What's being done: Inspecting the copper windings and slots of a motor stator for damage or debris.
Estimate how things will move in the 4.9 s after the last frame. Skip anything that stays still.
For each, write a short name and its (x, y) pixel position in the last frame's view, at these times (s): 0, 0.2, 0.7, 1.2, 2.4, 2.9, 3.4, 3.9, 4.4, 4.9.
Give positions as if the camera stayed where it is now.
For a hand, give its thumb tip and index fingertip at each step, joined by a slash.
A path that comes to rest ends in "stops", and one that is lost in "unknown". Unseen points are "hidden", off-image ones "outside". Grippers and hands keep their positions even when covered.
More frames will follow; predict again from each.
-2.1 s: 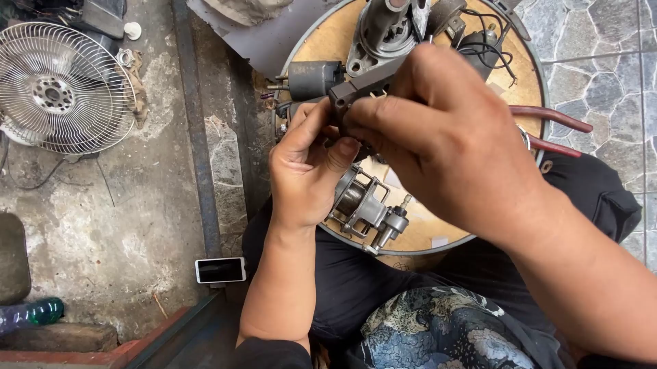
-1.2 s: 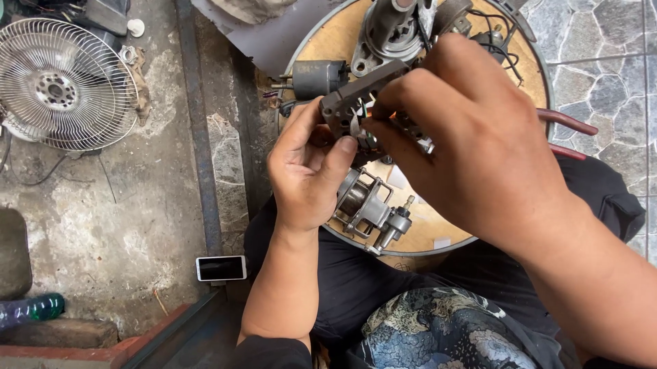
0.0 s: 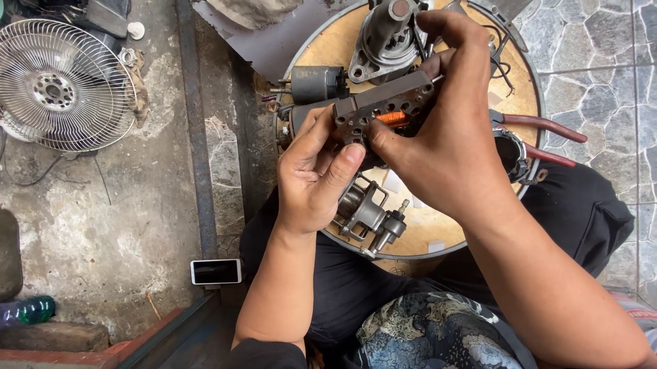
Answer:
square slotted metal stator core: (386, 115) (380, 111) (378, 110) (371, 107) (373, 130) (362, 111) (371, 117) (370, 116) (368, 110) (373, 112)
left hand: (355, 149)/(352, 104) (350, 146)/(347, 100) (349, 139)/(342, 96) (343, 142)/(336, 96) (358, 153)/(348, 105) (339, 150)/(328, 104) (342, 152)/(340, 111) (339, 143)/(337, 102) (338, 139)/(336, 101) (343, 141)/(339, 100)
right hand: (384, 119)/(422, 26) (376, 120)/(442, 9) (401, 137)/(404, 127) (359, 154)/(358, 144) (365, 139)/(370, 104) (372, 117)/(413, 86) (379, 123)/(417, 26) (367, 112)/(421, 37) (366, 117)/(420, 44) (364, 116)/(412, 48)

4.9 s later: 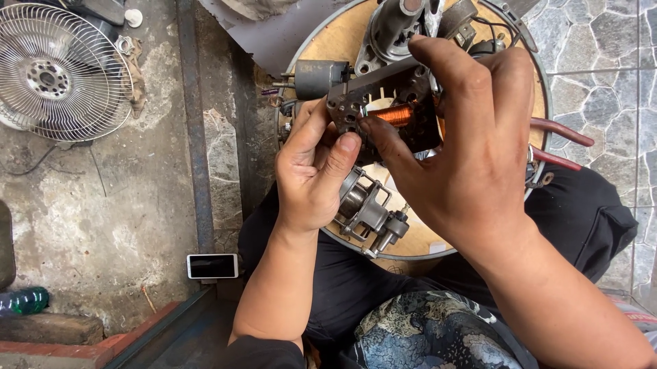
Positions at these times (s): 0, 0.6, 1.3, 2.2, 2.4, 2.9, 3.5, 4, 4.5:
square slotted metal stator core: (383, 109) (385, 114) (381, 111) (392, 114) (390, 110) (393, 110) (371, 94) (377, 96) (384, 108)
left hand: (350, 138)/(347, 95) (351, 142)/(348, 98) (347, 139)/(348, 98) (359, 145)/(353, 99) (356, 144)/(350, 94) (360, 143)/(353, 95) (344, 130)/(328, 84) (348, 136)/(332, 90) (349, 137)/(343, 90)
right hand: (373, 112)/(428, 42) (381, 118)/(413, 60) (372, 115)/(427, 39) (401, 123)/(418, 6) (402, 113)/(419, 4) (402, 115)/outside (404, 143)/(412, 115) (358, 138)/(353, 127) (368, 98)/(403, 26)

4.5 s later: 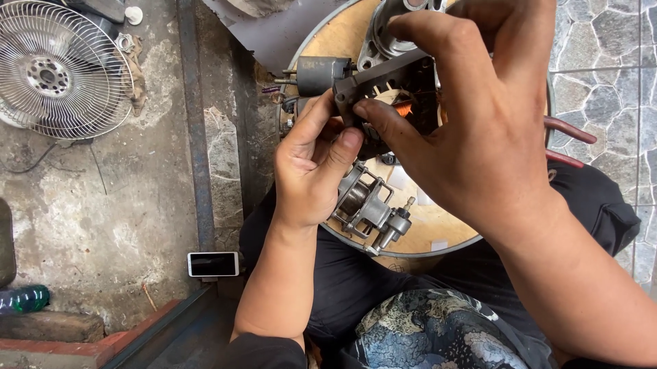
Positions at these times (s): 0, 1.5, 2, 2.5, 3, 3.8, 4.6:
square slotted metal stator core: (387, 105) (374, 102) (379, 107) (383, 110) (389, 109) (375, 90) (377, 93)
left hand: (351, 133)/(346, 86) (354, 136)/(335, 97) (358, 147)/(340, 104) (360, 152)/(340, 112) (365, 151)/(351, 103) (345, 129)/(328, 83) (344, 128)/(334, 86)
right hand: (371, 94)/(407, 20) (388, 129)/(393, 117) (387, 123)/(425, 80) (389, 115)/(438, 19) (398, 107)/(450, 22) (396, 133)/(476, 12) (401, 151)/(398, 146)

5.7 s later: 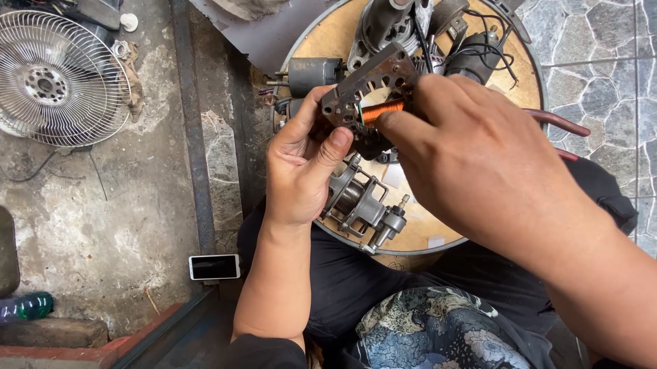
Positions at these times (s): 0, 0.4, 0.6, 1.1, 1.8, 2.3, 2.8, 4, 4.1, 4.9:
square slotted metal stator core: (375, 99) (372, 95) (368, 94) (369, 97) (388, 133) (405, 153) (422, 129) (446, 109) (449, 111) (442, 110)
left hand: (345, 134)/(336, 88) (342, 128)/(331, 85) (335, 127)/(323, 84) (345, 128)/(341, 85) (352, 145)/(356, 103) (355, 141)/(369, 113) (380, 135)/(388, 116) (401, 110)/(406, 114) (404, 112)/(406, 104) (411, 118)/(419, 96)
right hand: (415, 129)/(415, 140) (388, 140)/(388, 145) (381, 154)/(366, 140) (365, 131)/(365, 128) (375, 121)/(389, 62) (397, 122)/(414, 128) (404, 103)/(432, 107) (426, 83)/(438, 90) (431, 83)/(445, 85) (421, 85)/(435, 89)

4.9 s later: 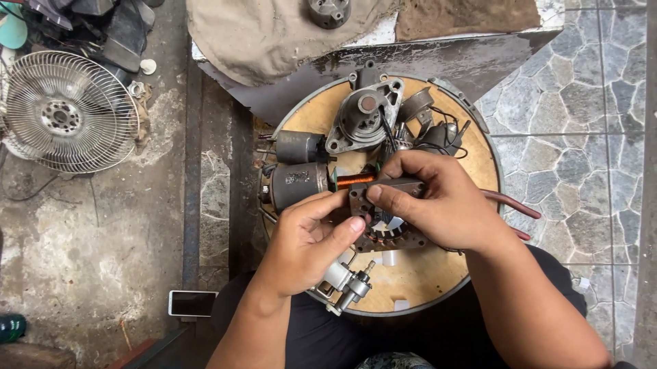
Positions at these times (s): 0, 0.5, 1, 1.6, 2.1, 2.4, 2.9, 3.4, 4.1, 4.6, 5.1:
square slotted metal stator core: (388, 215) (380, 201) (358, 169) (354, 169) (357, 174) (357, 172) (362, 178) stops
left hand: (360, 221)/(371, 200) (357, 208)/(358, 191) (336, 192)/(337, 169) (335, 196)/(338, 178) (337, 200)/(342, 184) (335, 199)/(341, 189) (337, 205)/(344, 175) (343, 207)/(352, 177) (335, 202)/(348, 174) (335, 204)/(346, 177) (342, 201)/(353, 171)
right hand: (372, 191)/(384, 195) (375, 189)/(389, 142) (372, 212)/(363, 188) (366, 208)/(357, 190) (364, 213)/(366, 204) (366, 216)/(360, 203) (375, 216)/(371, 205) (379, 198)/(366, 184) (373, 210)/(356, 191) (373, 225)/(354, 185) (372, 217)/(360, 185)

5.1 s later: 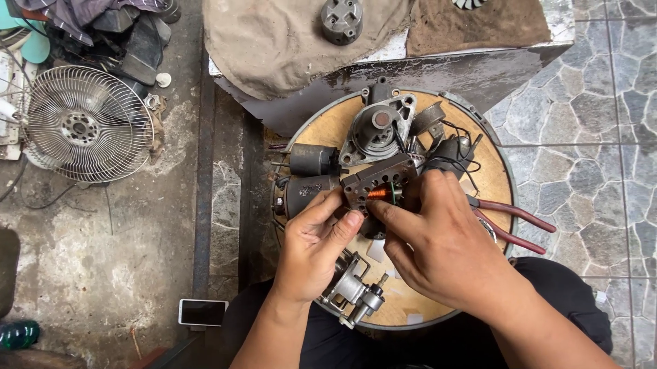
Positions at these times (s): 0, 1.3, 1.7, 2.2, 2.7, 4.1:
square slotted metal stator core: (382, 195) (378, 191) (387, 195) (396, 215) (400, 204) (384, 209)
left hand: (358, 216)/(368, 187) (352, 213)/(358, 186) (365, 221)/(367, 192) (365, 228)/(377, 204) (369, 227)/(367, 187) (368, 236)/(354, 191)
right hand: (387, 231)/(375, 199) (382, 221)/(378, 208) (386, 221)/(373, 205) (383, 213)/(395, 165) (385, 205)/(406, 188) (389, 225)/(403, 212)

